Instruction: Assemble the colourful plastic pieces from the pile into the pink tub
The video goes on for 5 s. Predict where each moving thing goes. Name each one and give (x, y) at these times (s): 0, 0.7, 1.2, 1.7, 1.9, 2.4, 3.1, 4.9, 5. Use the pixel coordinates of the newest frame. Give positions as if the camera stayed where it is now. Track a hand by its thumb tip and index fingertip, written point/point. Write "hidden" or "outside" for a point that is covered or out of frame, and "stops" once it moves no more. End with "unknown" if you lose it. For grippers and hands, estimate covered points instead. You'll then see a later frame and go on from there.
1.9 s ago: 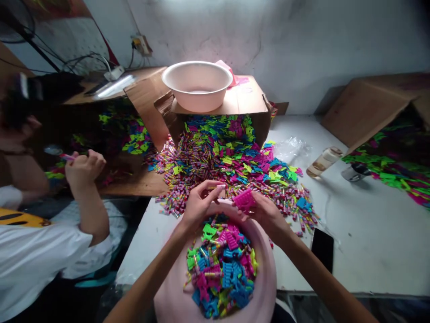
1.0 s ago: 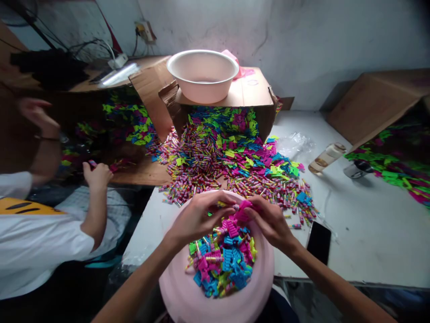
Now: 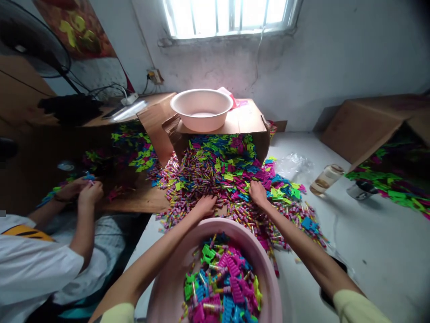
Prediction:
lime plastic toy piece: hidden (248, 213) (249, 231) (247, 239) (247, 238) (246, 239) (251, 243) (229, 283) (229, 283)
pink and gold toy stick: hidden (223, 212) (218, 227) (225, 233) (229, 238) (228, 240) (234, 241) (212, 278) (212, 278)
left hand: (219, 207)/(218, 201) (230, 214)/(228, 214) (225, 235)/(223, 232) (225, 242)/(230, 237) (231, 248)/(236, 244) (232, 250)/(234, 247) (237, 243)/(234, 250) (220, 198)/(222, 195) (219, 194)/(220, 191)
right hand: (247, 186)/(249, 182) (247, 217)/(246, 214) (252, 223)/(240, 230) (244, 246)/(245, 242) (245, 245)/(245, 244) (246, 246)/(246, 246) (250, 248)/(246, 247) (253, 189)/(254, 190) (255, 190)/(256, 190)

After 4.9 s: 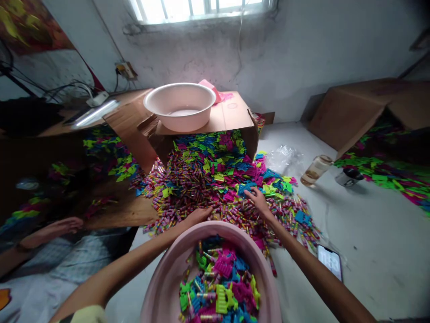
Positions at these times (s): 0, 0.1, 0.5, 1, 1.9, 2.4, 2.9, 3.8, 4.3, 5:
blue plastic toy piece: (246, 188) (246, 188) (245, 202) (245, 209) (238, 223) (239, 238) (238, 248) (240, 248) (242, 257) (239, 262)
pink and gold toy stick: hidden hidden hidden hidden (213, 220) (220, 242) (221, 245) (222, 251) (223, 256) (215, 254)
left hand: (211, 203)/(212, 199) (209, 199)/(210, 196) (210, 188)/(212, 189) unknown
right hand: (244, 190)/(245, 190) (246, 191)/(247, 190) (242, 191)/(242, 196) (244, 188)/(251, 199) (238, 223)/(238, 220) (236, 244)/(236, 240) (238, 254)/(237, 248) (240, 255)/(238, 246) (241, 265)/(236, 257) (236, 266)/(232, 255)

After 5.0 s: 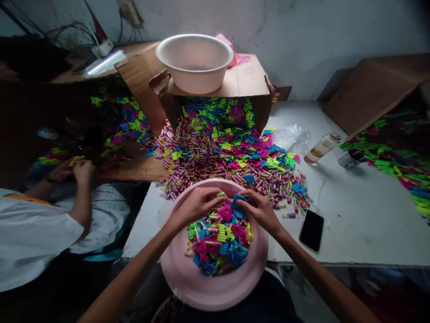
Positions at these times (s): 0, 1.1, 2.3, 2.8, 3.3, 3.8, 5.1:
blue plastic toy piece: (239, 203) (248, 191) (247, 199) (249, 199) (248, 199) (246, 217) (254, 211)
pink and gold toy stick: (220, 195) (225, 190) (236, 194) (239, 197) (237, 197) (233, 212) (240, 213)
left hand: (224, 196)/(222, 202) (231, 190)/(227, 191) (236, 200)/(236, 194) (237, 207)/(239, 198) (236, 210)/(240, 200) (235, 214)/(237, 213) (239, 226)/(243, 211)
right hand: (237, 204)/(234, 199) (249, 192)/(247, 193) (247, 199)/(245, 199) (250, 204)/(244, 199) (250, 206)/(242, 201) (249, 220)/(241, 215) (252, 214)/(249, 205)

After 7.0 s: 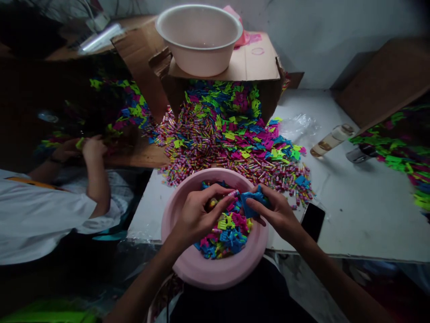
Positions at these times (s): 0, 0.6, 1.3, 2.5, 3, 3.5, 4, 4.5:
blue plastic toy piece: (253, 201) (248, 209) (241, 210) (209, 224) stops
magenta plastic toy piece: hidden hidden hidden hidden hidden (263, 150) (253, 151) (239, 173)
pink and gold toy stick: (232, 195) (229, 209) (229, 201) hidden hidden hidden hidden hidden
pink and gold toy stick: hidden hidden hidden hidden hidden (204, 197) (214, 190) (218, 168)
left hand: (235, 200)/(237, 195) (230, 213)/(230, 213) (241, 220)/(230, 208) unknown
right hand: (248, 202)/(250, 200) (241, 206)/(244, 210) (238, 202)/(241, 210) unknown

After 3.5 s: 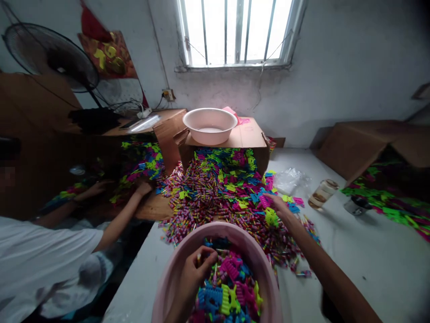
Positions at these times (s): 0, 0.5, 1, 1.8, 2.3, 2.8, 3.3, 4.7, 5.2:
magenta plastic toy piece: (266, 201) (256, 203) (245, 228) (245, 237) (240, 253) (248, 290) stops
magenta plastic toy piece: hidden hidden hidden hidden hidden hidden (266, 200) (241, 238) (248, 242)
pink and gold toy stick: (212, 255) (223, 246) (226, 223) (232, 235) (229, 251) hidden hidden hidden hidden
pink and gold toy stick: hidden hidden hidden hidden hidden hidden (223, 242) (228, 235) (236, 238)
left hand: (221, 254)/(218, 261) (229, 243)/(224, 246) (228, 225)/(229, 221) (231, 242)/(236, 233) (230, 255)/(232, 252) (211, 258)/(206, 259) (224, 244)/(224, 246) (231, 235)/(230, 234) (236, 247)/(239, 237)
right hand: (262, 193)/(263, 191) (256, 195)/(255, 199) (245, 224)/(244, 223) (243, 239)/(241, 238) (239, 257)/(238, 257) (264, 209)/(264, 200) (259, 196)/(264, 199) (242, 236)/(241, 225) (245, 245)/(245, 238)

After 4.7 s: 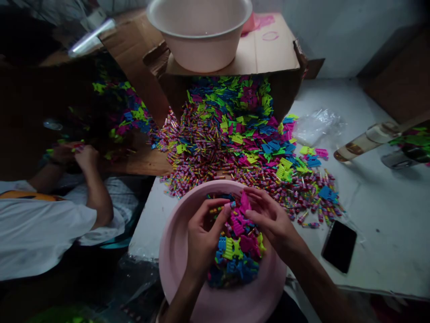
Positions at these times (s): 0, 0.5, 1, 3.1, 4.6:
magenta plastic toy piece: (245, 204) (253, 212) (253, 230) (240, 217) (240, 217)
lime plastic toy piece: hidden hidden hidden (272, 155) (241, 188)
pink and gold toy stick: (226, 207) (237, 219) (236, 241) hidden hidden
left hand: (230, 209)/(229, 205) (237, 231)/(242, 218) (241, 250)/(247, 241) unknown
right hand: (246, 212)/(246, 193) (250, 225)/(250, 215) (256, 251)/(252, 245) (274, 157)/(275, 160) (244, 189)/(240, 184)

